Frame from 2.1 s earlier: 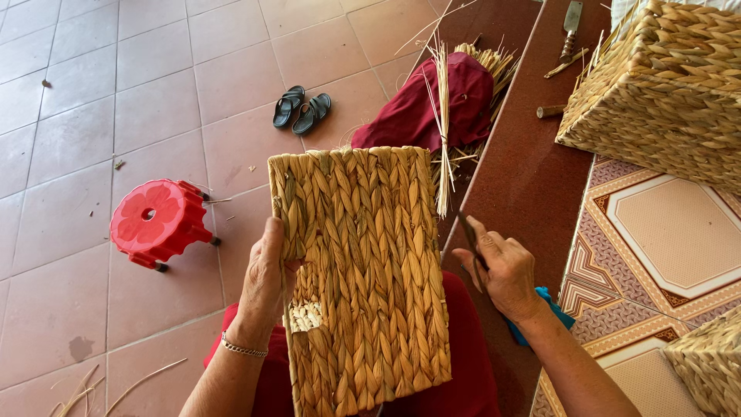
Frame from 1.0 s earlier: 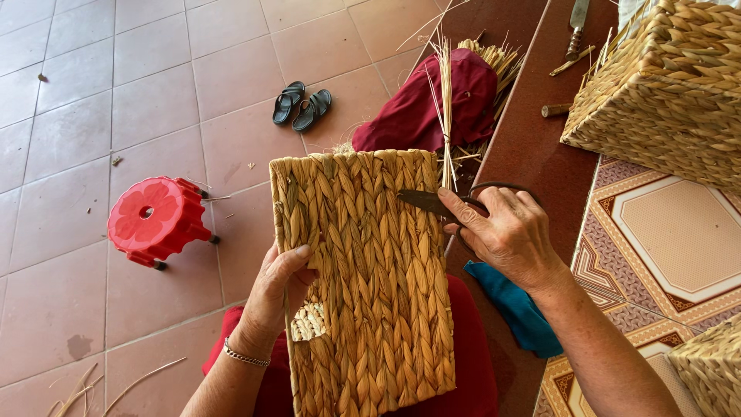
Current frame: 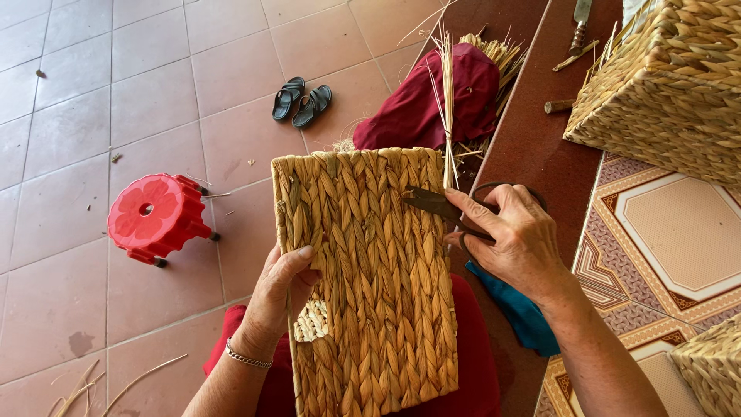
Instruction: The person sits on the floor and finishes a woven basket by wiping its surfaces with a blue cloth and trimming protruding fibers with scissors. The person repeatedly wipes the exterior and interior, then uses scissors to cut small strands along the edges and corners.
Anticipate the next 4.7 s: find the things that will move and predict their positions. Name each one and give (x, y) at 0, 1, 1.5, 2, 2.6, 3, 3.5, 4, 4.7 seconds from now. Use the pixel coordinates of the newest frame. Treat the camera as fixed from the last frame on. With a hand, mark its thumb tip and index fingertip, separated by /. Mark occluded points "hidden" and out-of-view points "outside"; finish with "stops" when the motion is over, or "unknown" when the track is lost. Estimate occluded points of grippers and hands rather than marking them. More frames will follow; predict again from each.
woven rectangular basket with handle cutouts: (366, 280) (366, 281) (370, 281) (386, 268) (392, 268) (388, 265) (388, 258) stops
black metal scissors: (469, 213) (454, 224) (519, 219) (580, 247) (587, 256) stops
blue cloth: (518, 310) (518, 310) (518, 310) (518, 310) (533, 302) (544, 307) (402, 341) (440, 211) (510, 306)
left hand: (304, 248)/(317, 230) (306, 248)/(320, 231) (306, 247)/(319, 222) (316, 238)/(339, 234) (321, 226)/(340, 232) (353, 395)/(356, 355) (344, 377)/(355, 377) (347, 380)/(358, 375) (351, 327)/(369, 278)
right hand: (452, 239)/(447, 194) (432, 250)/(436, 199) (500, 222)/(518, 191) (566, 248)/(570, 216) (509, 280)/(512, 245) (566, 297)/(621, 260) (425, 325)/(429, 298) (433, 209)/(443, 175) (513, 277)/(518, 262)

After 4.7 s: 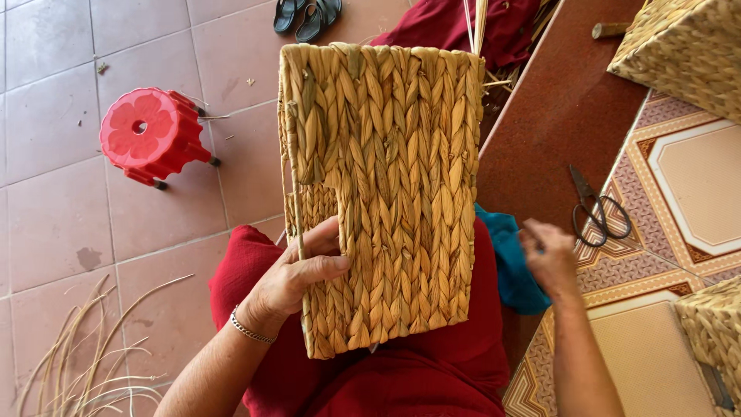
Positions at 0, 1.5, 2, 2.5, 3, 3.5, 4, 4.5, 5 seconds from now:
woven rectangular basket with handle cutouts: (382, 195) (370, 188) (368, 185) (367, 184) (367, 183) (366, 184) (351, 188) (377, 176) (441, 134)
black metal scissors: (594, 208) (449, 287) (435, 280) (428, 283) (422, 283) (581, 209) (594, 227) (604, 240) (604, 240)
blue cloth: (512, 261) (512, 261) (512, 261) (512, 261) (512, 261) (512, 261) (512, 261) (520, 240) (378, 234)
left hand: (342, 265)/(364, 217) (329, 272)/(366, 234) (325, 272)/(363, 232) (322, 273)/(360, 231) (320, 270)/(357, 231) (322, 269)/(359, 231) (301, 320)/(315, 314) (284, 267)/(293, 298) (335, 174)/(341, 198)
right hand: (514, 227)/(522, 213) (429, 333)/(455, 273) (435, 309)/(444, 268) (427, 313)/(438, 274) (433, 315)/(444, 275) (568, 217)/(599, 192) (575, 238)/(591, 221) (511, 255)/(523, 224) (400, 273)/(383, 254)

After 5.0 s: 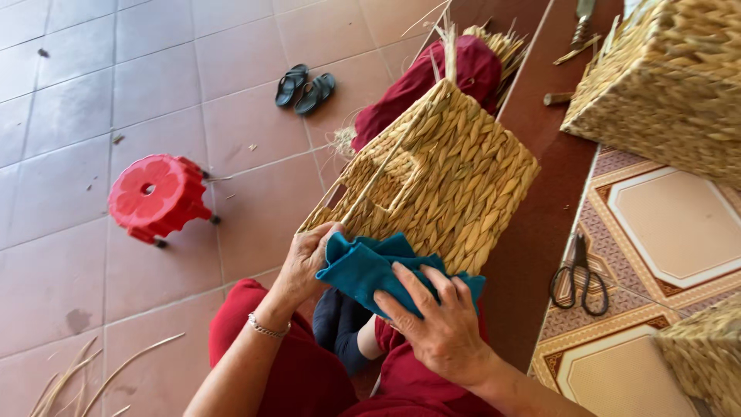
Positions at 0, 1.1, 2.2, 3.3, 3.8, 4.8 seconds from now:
woven rectangular basket with handle cutouts: (428, 191) (399, 204) (409, 197) (345, 235) (300, 269) (378, 181)
blue cloth: (382, 272) (475, 105) (367, 246) (471, 147) (413, 237) (340, 228)
left hand: (342, 227)/(346, 248) (333, 219)/(342, 225) (325, 227)/(336, 222) (241, 287)/(250, 264) (226, 196)/(252, 210) (301, 213)/(311, 219)
right hand: (402, 310)/(386, 292) (472, 149)/(474, 112) (407, 296)/(393, 274) (484, 167)/(488, 133) (420, 245)/(424, 220) (362, 272)/(344, 247)

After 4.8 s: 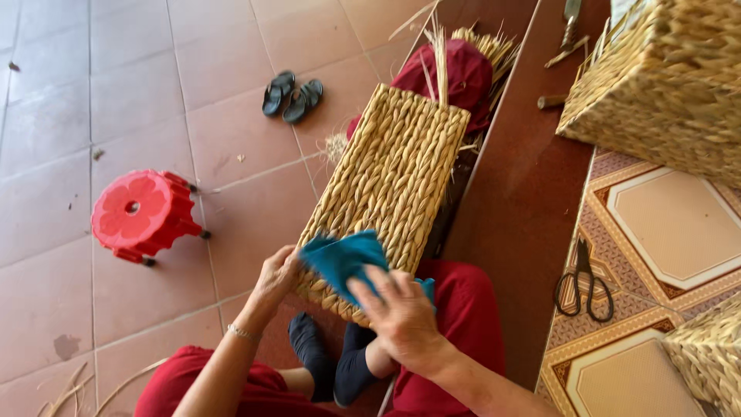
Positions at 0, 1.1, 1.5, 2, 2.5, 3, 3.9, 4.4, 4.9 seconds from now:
woven rectangular basket with handle cutouts: (382, 203) (380, 204) (379, 208) (399, 214) (406, 209) (391, 208) (404, 200) (394, 213) (394, 208)
blue cloth: (351, 264) (356, 142) (380, 148) (457, 165) (361, 279) (381, 252) (343, 287) (449, 132) (419, 172)
left hand: (305, 241)/(315, 245) (291, 233)/(297, 240) (295, 230)/(306, 237) (326, 243)/(322, 249) (341, 220)/(336, 231) (321, 214)/(317, 218) (329, 205)/(345, 224) (333, 207)/(340, 218) (338, 213)/(334, 229)
right hand: (373, 302)/(354, 278) (381, 158)/(360, 144) (378, 178)/(376, 156) (443, 183)/(454, 159) (384, 313)/(362, 284) (380, 298)/(375, 263) (353, 314)/(330, 291) (431, 156)/(450, 122) (422, 190)/(421, 165)

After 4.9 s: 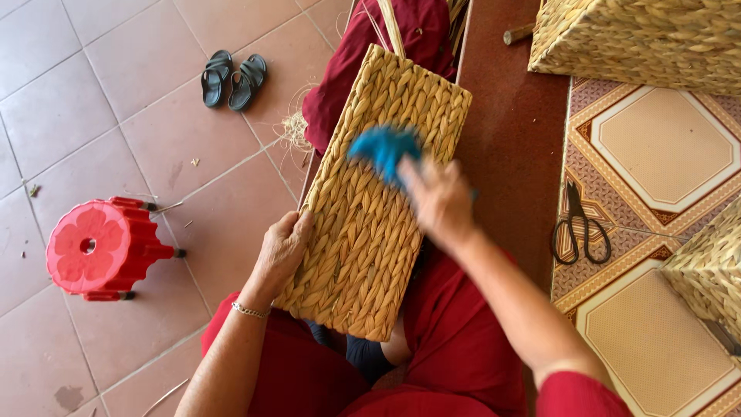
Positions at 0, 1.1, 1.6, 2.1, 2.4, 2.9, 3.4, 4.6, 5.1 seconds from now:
woven rectangular basket with handle cutouts: (370, 195) hidden hidden (376, 183) (380, 215) (379, 183) stops
blue cloth: (390, 153) (417, 139) (391, 161) (415, 118) (429, 93) (349, 288) (391, 174) (421, 137) (349, 271)
right hand: (398, 172)/(391, 145) (397, 169)/(402, 125) (403, 159)/(397, 114) (377, 256)/(342, 242) (438, 122)/(422, 86) (382, 313)/(355, 297) (405, 218)/(386, 191) (419, 162)/(415, 139) (384, 282)/(357, 274)

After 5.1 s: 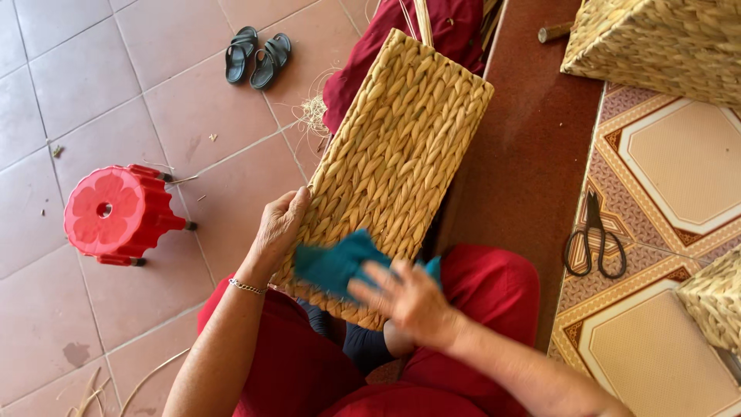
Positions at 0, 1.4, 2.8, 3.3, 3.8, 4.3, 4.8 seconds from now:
woven rectangular basket with handle cutouts: (382, 180) (385, 172) (395, 187) (389, 181) (381, 182) (371, 200) (381, 199)
blue cloth: (345, 266) (344, 255) (407, 234) (379, 167) (343, 295) (468, 93) (434, 149)
left hand: (305, 190)/(318, 201) (294, 179)/(316, 191) (330, 255)/(346, 265) (316, 222)/(335, 229) (316, 196)/(334, 199) (335, 164)/(338, 148) (376, 80)/(362, 117)
right hand: (379, 281)/(352, 271) (370, 288)/(343, 270) (393, 284)/(405, 241) (404, 174)/(399, 156) (370, 312)/(345, 299) (453, 119)/(465, 83) (439, 177)/(443, 149)

